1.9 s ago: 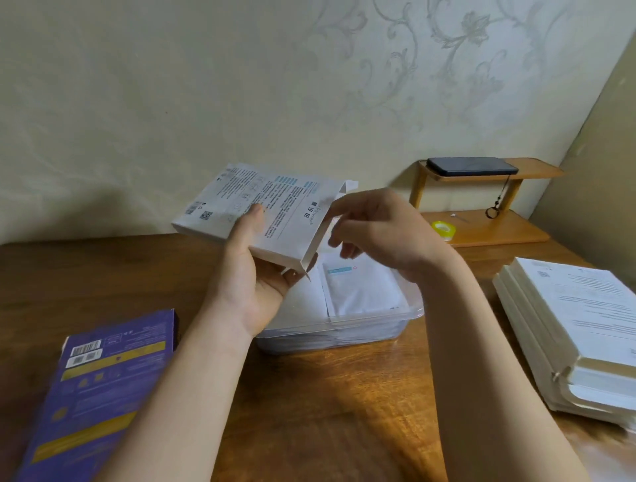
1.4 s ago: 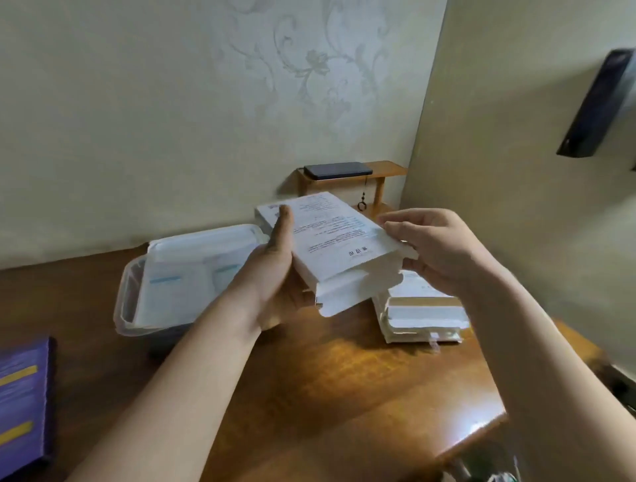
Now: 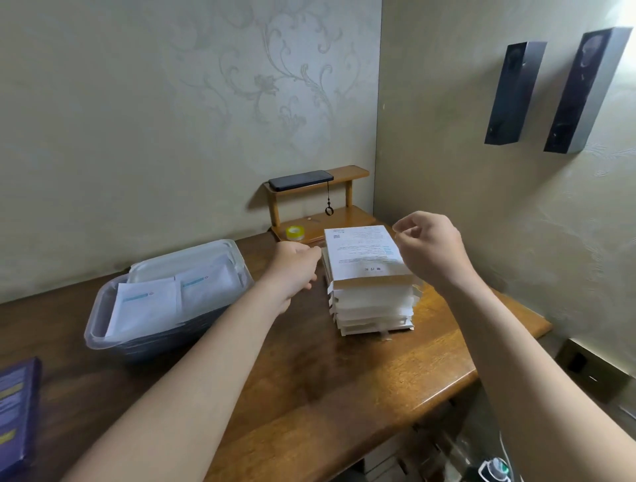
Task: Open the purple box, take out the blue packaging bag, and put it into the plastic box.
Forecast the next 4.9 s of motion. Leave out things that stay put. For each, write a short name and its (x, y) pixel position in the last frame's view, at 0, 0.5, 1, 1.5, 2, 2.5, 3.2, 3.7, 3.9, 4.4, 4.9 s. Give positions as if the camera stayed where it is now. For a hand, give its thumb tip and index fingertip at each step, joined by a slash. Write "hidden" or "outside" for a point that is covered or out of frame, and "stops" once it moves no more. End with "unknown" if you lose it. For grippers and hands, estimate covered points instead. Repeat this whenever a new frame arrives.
purple box with yellow stripes: (14, 415) (14, 415) (58, 393) (76, 383) (85, 283) (148, 249) (145, 252) (120, 240) (123, 236) (107, 251) (102, 259)
left hand: (315, 249)/(316, 259) (100, 285)/(116, 288) outside outside outside (117, 262)/(109, 247) (121, 263)/(111, 251) (118, 261)/(94, 247) (123, 263)/(105, 248) (110, 262)/(102, 242) (95, 259)/(92, 244)
right hand: (408, 234)/(393, 230) (163, 269)/(149, 271) (8, 425)/(14, 429) (20, 416)/(25, 413) (35, 286)/(34, 287) (147, 263)/(143, 239) (148, 265)/(145, 242) (131, 250)/(158, 261) (141, 257)/(160, 268) (147, 249)/(141, 257) (144, 242)/(131, 247)

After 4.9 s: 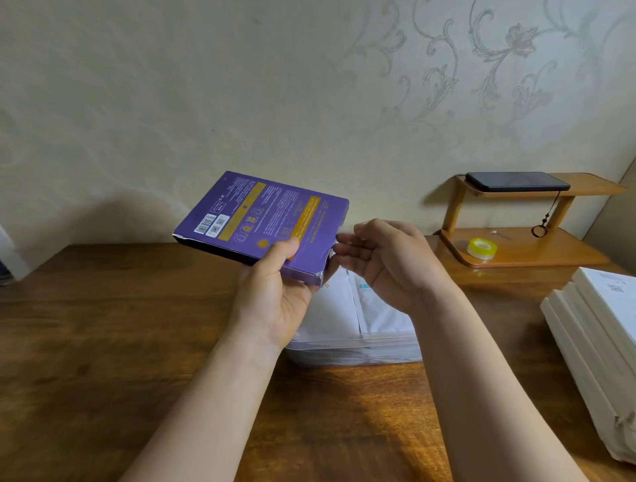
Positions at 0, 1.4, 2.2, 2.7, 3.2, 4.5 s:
purple box with yellow stripes: (264, 224) (263, 231) (287, 232) (285, 231) (245, 227) (275, 228)
left hand: (302, 239)/(295, 217) (289, 235)/(294, 228) (298, 236)/(308, 235) (294, 234)/(304, 237) (272, 228)/(280, 223) (308, 238)/(314, 227)
right hand: (354, 231)/(347, 237) (332, 259)/(313, 252) (357, 213)/(364, 210) (373, 216)/(358, 199) (297, 254)/(304, 256) (334, 247)/(326, 250)

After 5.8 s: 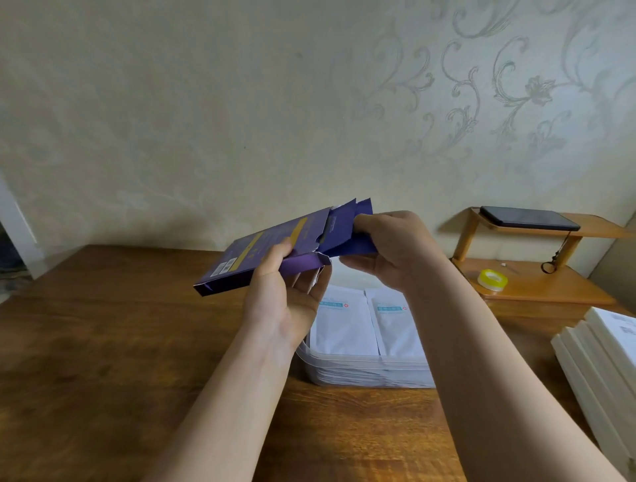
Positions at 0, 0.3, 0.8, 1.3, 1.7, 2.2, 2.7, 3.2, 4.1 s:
purple box with yellow stripes: (266, 251) (275, 250) (281, 246) (306, 238) (288, 262) (285, 249) (287, 252) (290, 259) (317, 270)
blue packaging bag: (346, 229) (352, 234) (357, 247) (367, 236) (330, 252) (312, 245) (417, 215) (381, 255) (389, 334)
left hand: (299, 239)/(302, 248) (307, 241)/(311, 250) (313, 242)/(320, 263) (275, 214)/(270, 267) (325, 267)/(303, 212) (283, 278)/(304, 235) (278, 258)/(291, 245) (283, 265)/(296, 252) (313, 269)/(321, 247)
right hand: (345, 232)/(341, 228) (334, 238)/(335, 233) (330, 254)/(329, 239) (336, 247)/(335, 230) (315, 265)/(304, 247) (313, 233)/(321, 230) (441, 178)/(451, 144) (393, 238)/(393, 246) (436, 303)/(434, 299)

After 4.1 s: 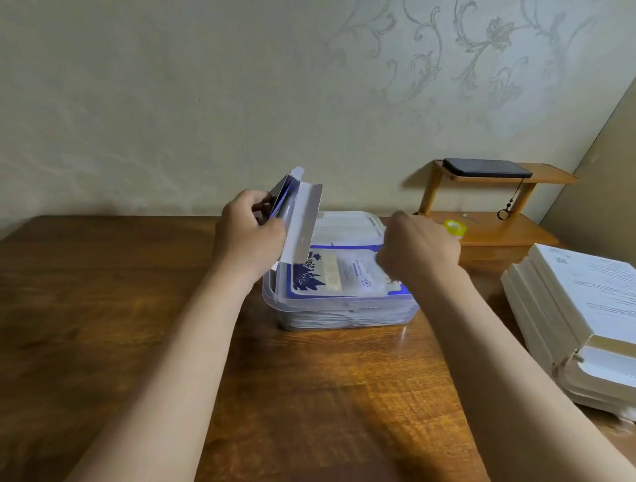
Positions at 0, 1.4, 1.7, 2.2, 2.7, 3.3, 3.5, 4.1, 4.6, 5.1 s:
purple box with yellow stripes: (280, 221) (288, 224) (271, 232) (263, 234) (269, 235) (272, 238) (279, 233) (261, 214) stops
blue packaging bag: (348, 272) (343, 259) (343, 259) (343, 259) (343, 259) (343, 259) (343, 259) (343, 259) (343, 259) hidden
blue packaging bag: hidden hidden hidden (300, 228) (319, 208) (337, 190) (375, 178) (346, 255) (346, 265) (344, 263)
left hand: (276, 220)/(283, 197) (299, 217)/(298, 202) (307, 219)/(303, 200) (305, 298)/(301, 211) (296, 255)/(307, 215) (276, 248)/(300, 212) (279, 247)/(298, 208) (262, 229)/(270, 189) stops
right hand: (396, 247)/(395, 244) (356, 201)/(348, 204) (289, 214)/(303, 242) (310, 227)/(307, 236) (346, 199)/(336, 206) (373, 177)/(373, 169) (418, 171)/(407, 166) (371, 240)/(373, 243) (377, 239)/(386, 226) (291, 276)/(295, 238)

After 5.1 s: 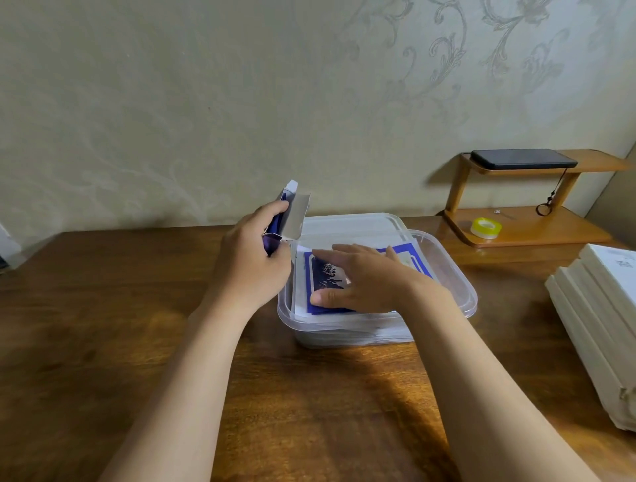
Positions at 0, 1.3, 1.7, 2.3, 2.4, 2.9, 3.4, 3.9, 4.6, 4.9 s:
purple box with yellow stripes: (277, 227) (282, 228) (285, 229) (297, 241) (295, 243) (270, 257) (270, 254) (266, 259) (292, 245) (277, 223)
blue packaging bag: hidden hidden hidden hidden hidden hidden (312, 240) (338, 215) (402, 208) (390, 250)
left hand: (280, 243)/(284, 199) (282, 245)/(289, 201) (285, 246)/(292, 203) (317, 265)/(306, 209) (322, 266)/(308, 207) (311, 270)/(307, 210) (310, 267)/(315, 206) (303, 260)/(320, 223) (298, 256)/(305, 205) (280, 245)/(279, 197)
right hand: (308, 291)/(311, 248) (323, 305)/(319, 256) (322, 292)/(323, 247) (325, 237)/(320, 240) (319, 244)/(313, 245) (310, 250)/(302, 261) (310, 242)/(319, 253) (378, 222)/(356, 173) (447, 185)/(436, 186) (426, 220)/(420, 226)

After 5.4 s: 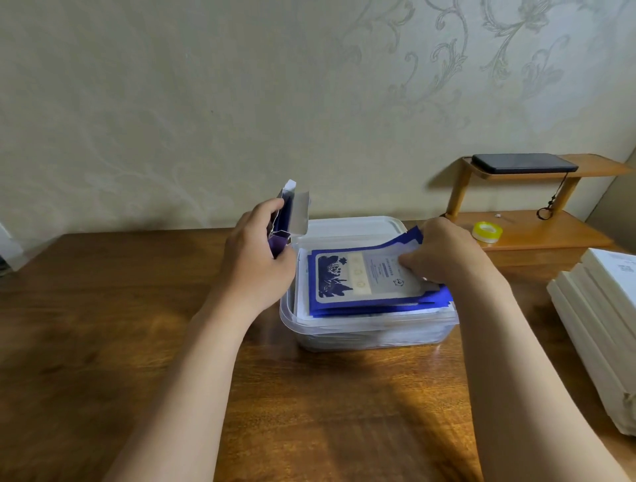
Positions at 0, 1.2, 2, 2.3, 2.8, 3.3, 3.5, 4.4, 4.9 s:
purple box with yellow stripes: (281, 227) (295, 232) (304, 244) (264, 266) (261, 270) (260, 269) (265, 265) (279, 221) (281, 221)
blue packaging bag: hidden hidden hidden (321, 247) (336, 230) (349, 228) (350, 219) (374, 262) (372, 274)
left hand: (286, 246)/(283, 198) (296, 253)/(296, 204) (316, 266)/(312, 209) (318, 274)/(320, 210) (320, 270)/(332, 223) (318, 264)/(332, 230) (307, 262)/(328, 225) (287, 239)/(276, 187) (290, 242)/(276, 186)
right hand: (409, 255)/(416, 250) (315, 309)/(311, 258) (324, 245)/(320, 256) (325, 249)/(332, 268) (353, 236)/(366, 236) (385, 234)/(365, 199) (382, 210)/(381, 214) (412, 230)/(411, 241) (422, 256)/(428, 256)

